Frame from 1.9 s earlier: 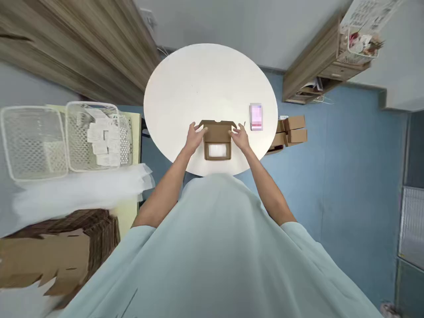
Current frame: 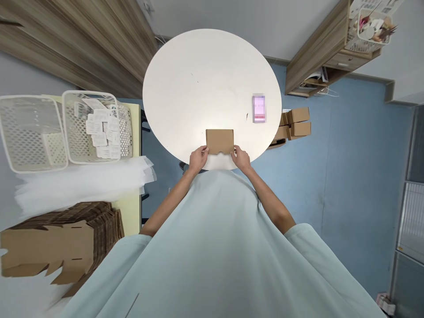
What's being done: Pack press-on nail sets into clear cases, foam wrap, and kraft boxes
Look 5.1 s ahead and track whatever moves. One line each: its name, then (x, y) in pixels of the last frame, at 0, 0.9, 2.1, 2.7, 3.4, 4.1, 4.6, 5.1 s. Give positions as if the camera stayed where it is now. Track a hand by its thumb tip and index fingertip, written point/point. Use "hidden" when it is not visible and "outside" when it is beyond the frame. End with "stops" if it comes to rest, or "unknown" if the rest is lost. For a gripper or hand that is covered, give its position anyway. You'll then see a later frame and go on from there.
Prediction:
small kraft box: (220, 141) (219, 141) (218, 137) (221, 145) (220, 144) (223, 156) (231, 158) (264, 168)
left hand: (207, 150)/(208, 147) (206, 150)/(208, 148) (207, 147)/(207, 144) (208, 146)/(207, 144) (210, 144)/(207, 141) (218, 166)/(213, 161) (226, 170)/(221, 165) (259, 179)/(252, 173)
right hand: (231, 152)/(231, 147) (233, 151)/(230, 149) (231, 147)/(230, 142) (234, 143)/(234, 142) (234, 141)/(232, 138) (237, 158)/(237, 155) (247, 164)/(245, 159) (281, 177)/(278, 172)

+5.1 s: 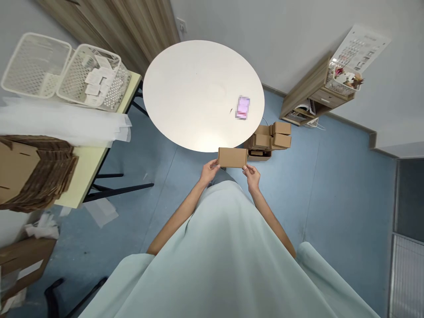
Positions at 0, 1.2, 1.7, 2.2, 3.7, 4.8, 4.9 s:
small kraft box: (233, 157) (286, 133) stops
left hand: (222, 163)/(220, 159) (279, 137)/(279, 135) (278, 141)/(275, 139) (266, 136)/(264, 136) (79, 117)/(89, 119) (100, 99)/(105, 103) (100, 98)/(103, 101)
right hand: (244, 166)/(245, 165) (297, 138)/(294, 141) (291, 141)/(290, 143) (281, 134)/(280, 136) (97, 103)/(110, 110) (90, 93)/(110, 104) (90, 94)/(110, 104)

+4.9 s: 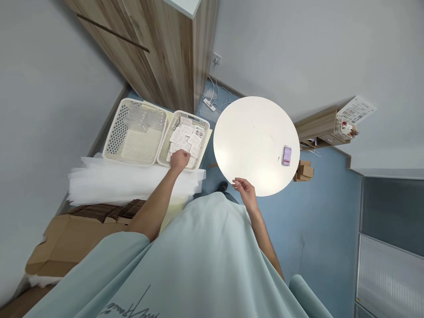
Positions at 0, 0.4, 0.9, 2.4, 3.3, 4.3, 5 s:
card of press-on nails: hidden (193, 155) (256, 173) (262, 171) (260, 169) (265, 168) (270, 173)
left hand: (190, 155)/(190, 156) (196, 153)/(193, 155) (257, 173)/(247, 175) (264, 166)/(255, 165) (265, 165)/(255, 156) (269, 169)/(256, 153) (268, 166)/(265, 165)
right hand: (236, 181)/(234, 179) (239, 175)/(236, 174) (264, 172)/(262, 175) (270, 175)/(263, 177) (261, 178)/(259, 180) (268, 176)/(265, 180) (266, 181)/(276, 158)

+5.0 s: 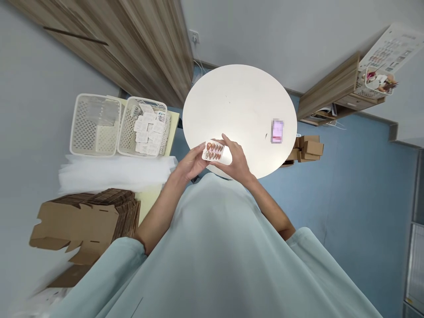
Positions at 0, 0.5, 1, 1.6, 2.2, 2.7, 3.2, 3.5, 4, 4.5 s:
card of press-on nails: (214, 151) (223, 151) (202, 150) (189, 148) hidden hidden hidden hidden hidden (199, 147)
clear plastic hinged case: hidden hidden hidden hidden hidden (92, 126) (103, 130) (144, 141) (200, 150) (216, 157)
left hand: (206, 142)/(213, 143) (221, 152)/(213, 146) (196, 151)/(192, 146) (152, 145)/(151, 139) (98, 123)/(91, 115) (94, 124)/(99, 127) (96, 129)/(95, 127) (136, 135)/(140, 135) (198, 145)/(197, 144) (217, 165)/(214, 143)
right hand: (209, 161)/(218, 131) (220, 158)/(223, 133) (199, 155)/(194, 133) (179, 150)/(177, 126) (127, 141)/(120, 115) (136, 143)/(128, 118) (139, 148)/(127, 120) (156, 153)/(144, 126) (202, 160)/(200, 136) (213, 169)/(218, 144)

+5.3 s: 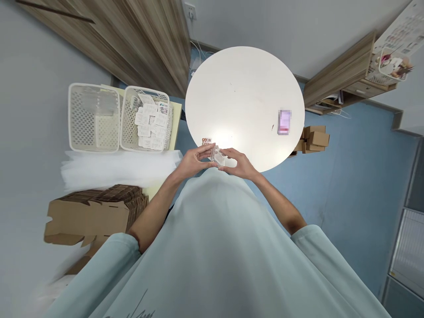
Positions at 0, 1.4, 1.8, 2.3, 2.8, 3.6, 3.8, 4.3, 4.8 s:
card of press-on nails: (207, 142) (207, 142) (207, 142) hidden hidden (208, 144) (209, 145) (220, 137) (229, 154)
clear plastic hinged case: (218, 157) (213, 152) (214, 141) (216, 136) (206, 135) (161, 147) (161, 145) (204, 143) (230, 146)
left hand: (221, 166)/(219, 144) (207, 155)/(210, 135) (199, 127)/(202, 135) (203, 121)/(205, 127) (201, 134)/(200, 134) (148, 142)/(155, 145) (151, 141)/(158, 143) (199, 139)/(200, 139) (227, 140)/(225, 140)
right hand: (217, 168)/(215, 150) (222, 160)/(216, 150) (227, 149)/(222, 150) (222, 150)/(223, 156) (215, 147)/(213, 153) (208, 147)/(209, 140) (210, 144)/(211, 142) (221, 135)/(227, 134) (234, 152)/(233, 149)

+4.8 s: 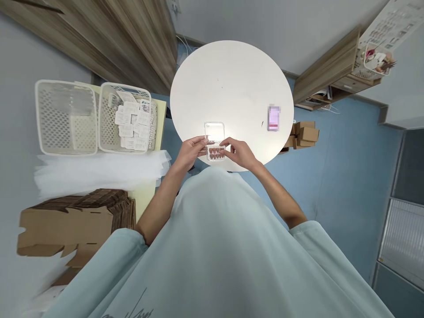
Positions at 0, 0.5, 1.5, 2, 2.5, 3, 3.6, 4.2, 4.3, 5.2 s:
card of press-on nails: (216, 153) (218, 154) (204, 156) (197, 146) (199, 147) (199, 146) (191, 145) (196, 141) (199, 142) (194, 143)
clear plastic hinged case: (215, 144) (218, 144) (203, 146) (197, 146) (199, 148) (199, 146) (190, 144) (195, 141) (198, 142) (194, 143)
left hand: (212, 138)/(211, 138) (215, 140)/(215, 139) (195, 154)/(199, 152) (189, 144)/(193, 144) (189, 143)/(195, 142) (195, 153)/(197, 140) (189, 151)/(189, 140) (186, 148)/(180, 139) (185, 150)/(180, 140) (183, 169)/(176, 160)
right hand: (220, 150)/(219, 148) (220, 151)/(220, 150) (206, 122)/(211, 128) (204, 158)/(205, 151) (204, 155)/(209, 159) (203, 154)/(211, 158) (197, 155)/(200, 132) (199, 147)/(197, 132) (202, 148)/(201, 134) (195, 157)/(193, 136)

